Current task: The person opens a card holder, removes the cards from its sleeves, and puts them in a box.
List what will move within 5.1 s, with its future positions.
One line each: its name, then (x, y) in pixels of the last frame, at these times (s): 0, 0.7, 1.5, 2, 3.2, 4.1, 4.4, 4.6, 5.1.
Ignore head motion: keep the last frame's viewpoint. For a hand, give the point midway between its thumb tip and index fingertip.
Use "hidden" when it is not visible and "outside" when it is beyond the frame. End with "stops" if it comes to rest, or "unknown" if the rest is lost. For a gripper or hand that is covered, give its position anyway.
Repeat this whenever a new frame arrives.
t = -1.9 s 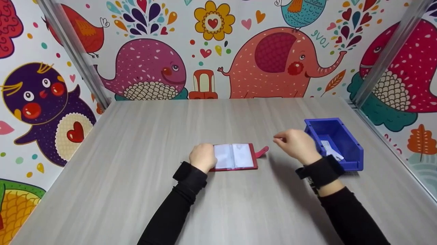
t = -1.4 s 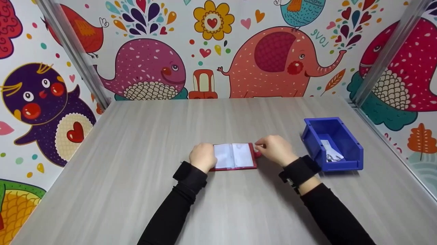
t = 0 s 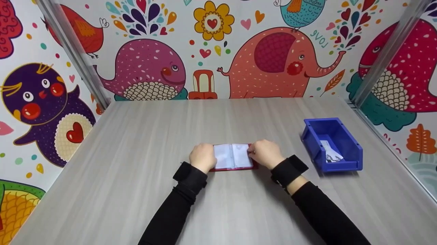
left hand: (211, 160) (211, 160) (211, 160) (211, 160) (211, 160) (212, 161) (220, 161) (225, 163) (228, 170)
right hand: (250, 157) (250, 159) (249, 161) (243, 163) (232, 162) stops

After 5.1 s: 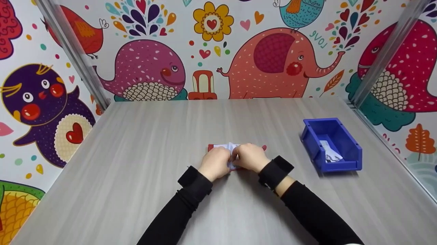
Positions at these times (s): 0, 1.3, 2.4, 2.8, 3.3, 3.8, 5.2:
left hand: (227, 170) (219, 165) (214, 167) (213, 166) (213, 166) (213, 165) (224, 162)
right hand: (234, 165) (237, 167) (235, 167) (235, 166) (241, 157) (249, 153) (249, 156)

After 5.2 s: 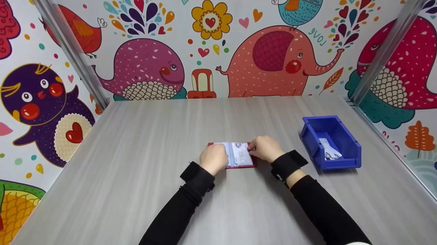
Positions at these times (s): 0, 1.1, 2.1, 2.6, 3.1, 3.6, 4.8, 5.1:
white printed card: (240, 154) (240, 154) (241, 153) (239, 153) (236, 153) (233, 152) (226, 150) (226, 147)
left hand: (223, 160) (230, 163) (232, 161) (230, 161) (226, 161) (221, 161) (214, 159) (213, 157)

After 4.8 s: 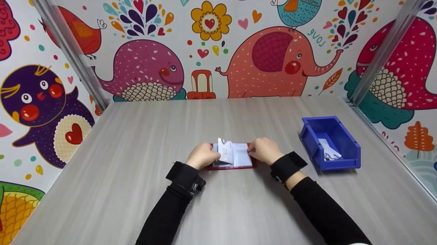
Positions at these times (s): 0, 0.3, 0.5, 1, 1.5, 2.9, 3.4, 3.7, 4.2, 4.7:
white printed card: (225, 150) (226, 148) (227, 145) (230, 141) (235, 140) (237, 138) (250, 131) (268, 126) (300, 119) (327, 124)
left hand: (214, 160) (212, 158) (213, 156) (216, 154) (223, 154) (230, 154) (218, 155) (212, 157) stops
right hand: (248, 155) (249, 156) (249, 156) (247, 150) (246, 150) (246, 152) (259, 144) (278, 138) (309, 132) (337, 136)

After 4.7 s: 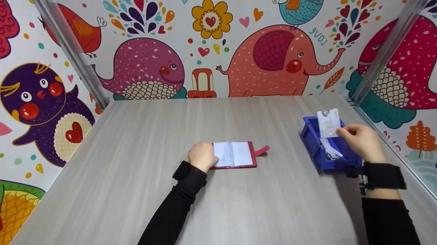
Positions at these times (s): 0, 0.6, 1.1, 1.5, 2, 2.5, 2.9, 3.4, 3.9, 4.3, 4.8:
white printed card: (329, 123) (336, 133) (331, 151) stops
right hand: (339, 136) (347, 143) (345, 139) (331, 134) (286, 140) (258, 148) (250, 155) (249, 159) (244, 159) stops

